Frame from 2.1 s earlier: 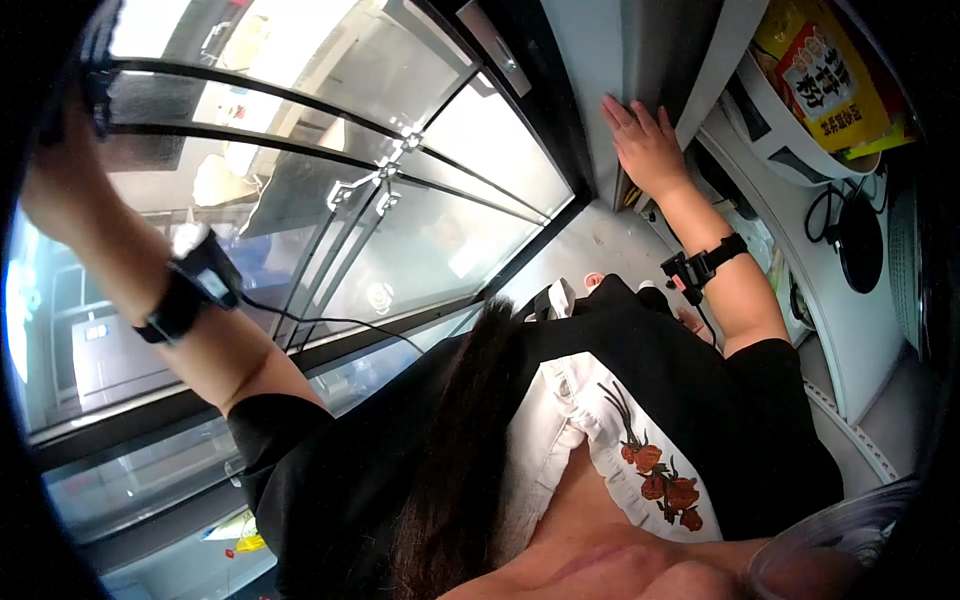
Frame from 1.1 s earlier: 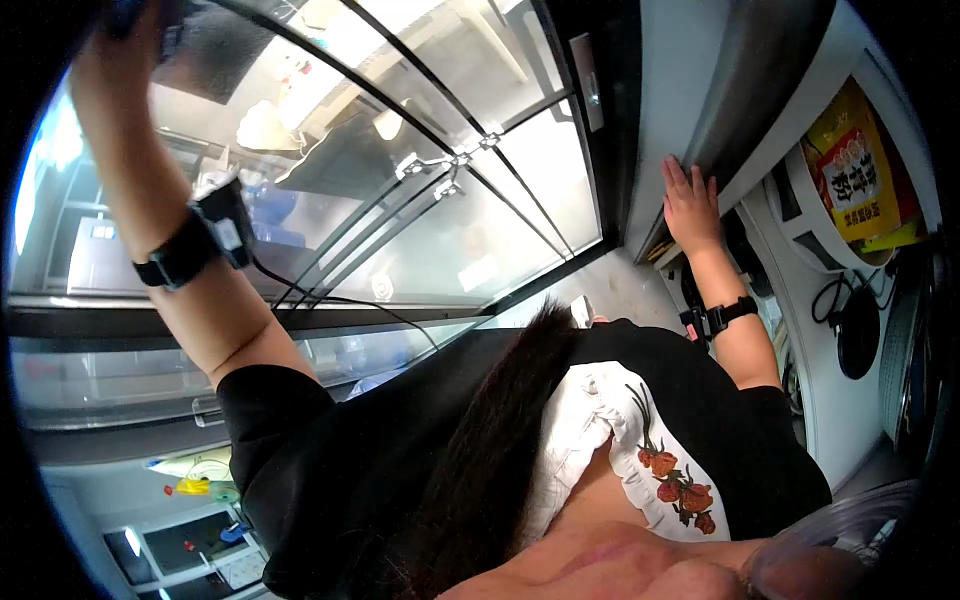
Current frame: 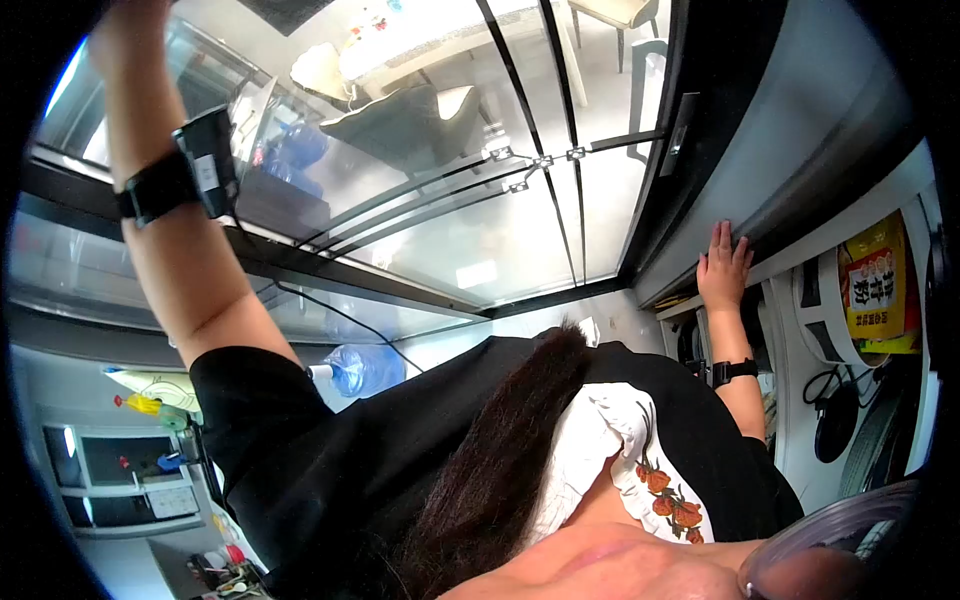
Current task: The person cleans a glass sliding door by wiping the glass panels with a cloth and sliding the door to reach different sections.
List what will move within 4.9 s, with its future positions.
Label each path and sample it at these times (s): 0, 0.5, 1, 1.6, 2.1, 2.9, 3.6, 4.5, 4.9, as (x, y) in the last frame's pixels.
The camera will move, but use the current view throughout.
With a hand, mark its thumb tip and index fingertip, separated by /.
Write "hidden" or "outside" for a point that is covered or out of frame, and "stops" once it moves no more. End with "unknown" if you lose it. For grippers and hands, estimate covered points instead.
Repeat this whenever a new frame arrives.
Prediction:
blue cleaning cloth: hidden (517, 181) (472, 176) (413, 171) (403, 147) (467, 141) hidden (176, 26) (427, 179)
right hand: (705, 254)/(717, 223) (709, 256)/(718, 224) (704, 253)/(717, 223) (705, 254)/(718, 223) (695, 257)/(713, 227) (556, 419)/(582, 402) (572, 450)/(597, 445) (699, 344)/(726, 308) (746, 157)/(764, 99)

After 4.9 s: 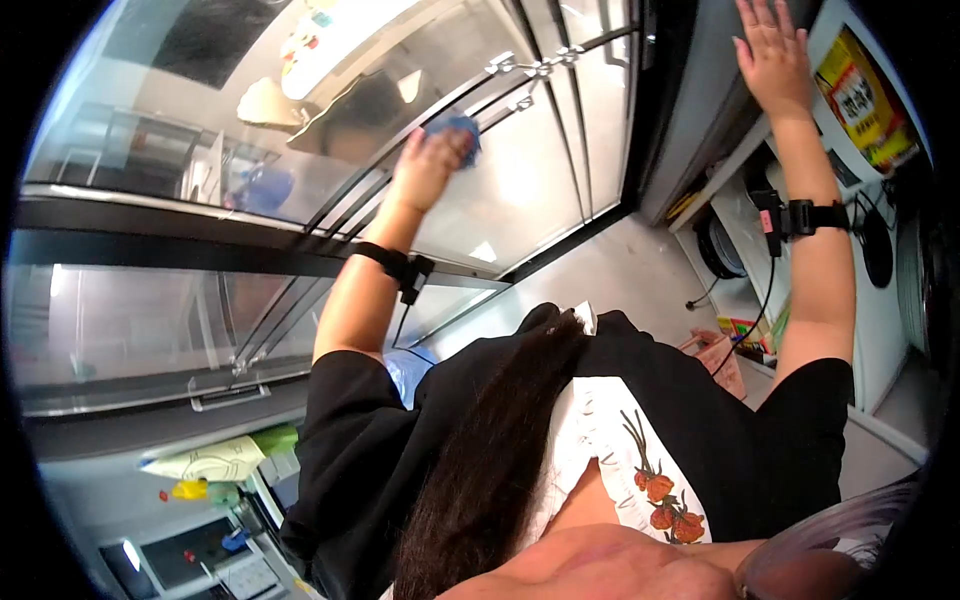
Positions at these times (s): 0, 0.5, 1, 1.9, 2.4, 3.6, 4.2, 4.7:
blue cleaning cloth: (451, 141) (185, 105) (254, 182) (274, 192) (404, 235) (421, 46) (582, 120) (615, 59)
left hand: (441, 157)/(460, 133) (224, 111)/(198, 80) (276, 196)/(251, 166) (272, 196)/(220, 184) (425, 230)/(381, 232) (444, 72)/(438, 28) (570, 134)/(591, 120) (606, 74)/(630, 57)
right hand: (745, 42)/outside (738, 8)/outside (746, 11)/outside (740, 12)/outside (733, 10)/outside (691, 319)/(697, 301) (708, 379)/(710, 375) (702, 363)/(703, 360)

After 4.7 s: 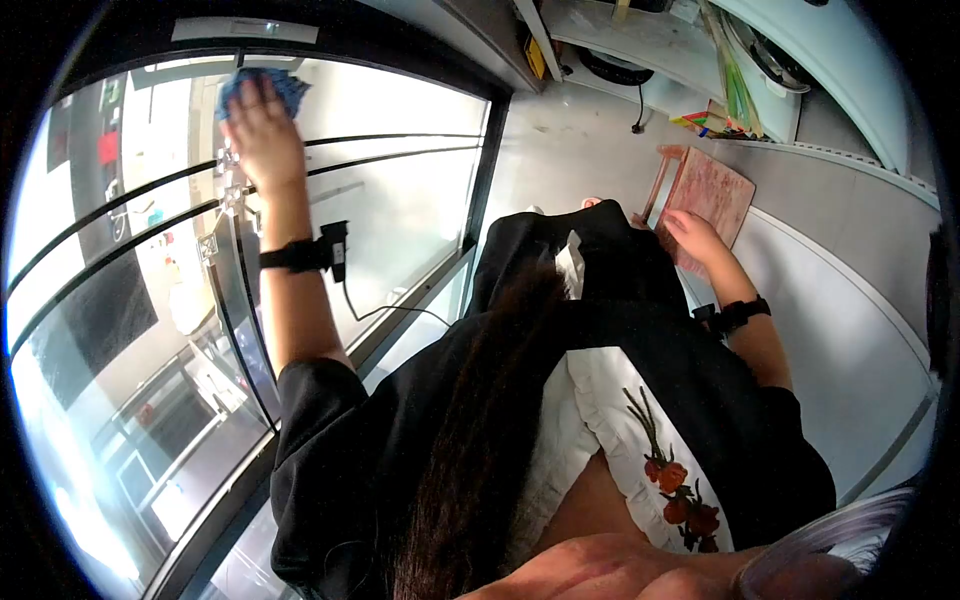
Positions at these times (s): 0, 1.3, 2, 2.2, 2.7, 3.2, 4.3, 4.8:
blue cleaning cloth: (262, 94) (242, 243) (388, 329) (390, 346) (356, 308) hidden hidden (421, 263)
left hand: (276, 110)/(266, 76) (264, 266)/(248, 245) (361, 333)/(381, 310) (358, 351)/(374, 327) (379, 390)/(362, 386) (388, 366)/(382, 373) unknown
right hand: (669, 225)/(671, 215) (554, 226)/(552, 214) (418, 285)/(408, 279) (390, 324)/(382, 327) (364, 321)/(355, 302) (306, 355)/(289, 360) unknown

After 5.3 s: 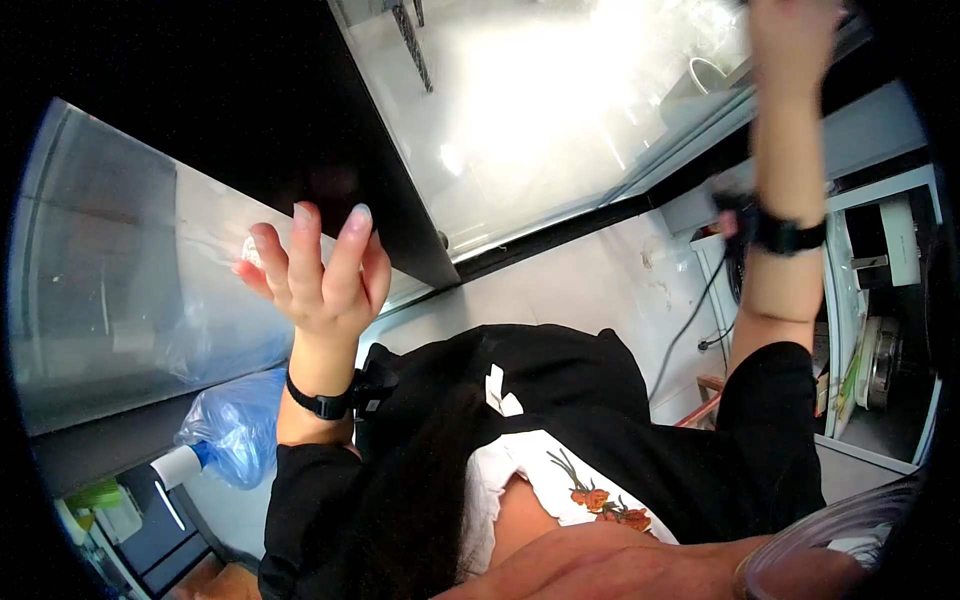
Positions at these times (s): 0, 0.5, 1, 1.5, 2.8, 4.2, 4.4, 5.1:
blue cleaning cloth: (468, 180) (451, 141) (775, 91) (562, 68) (814, 39) (764, 105) (693, 154) (690, 158)
left hand: (366, 231)/(369, 199) (411, 233)/(367, 196) (409, 228)/(362, 195) (407, 219)/(359, 187) (406, 216)/(361, 186) (407, 231)/(354, 212) (409, 230)/(358, 209) (420, 222)/(382, 198)

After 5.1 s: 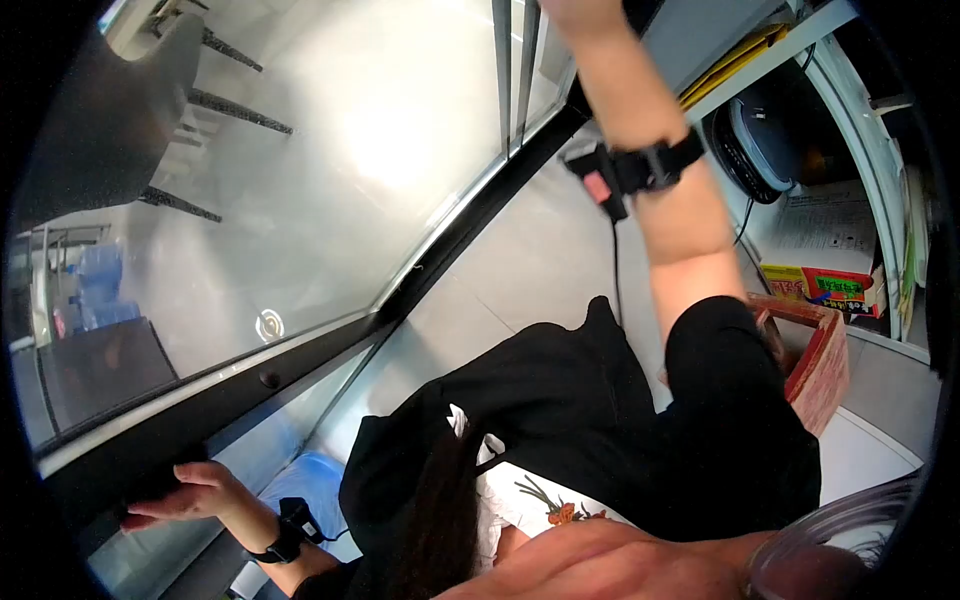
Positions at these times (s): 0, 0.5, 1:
blue cleaning cloth: (574, 43) (575, 47) (557, 117)
right hand: outside (582, 32)/(596, 14) (562, 98)/(544, 101)

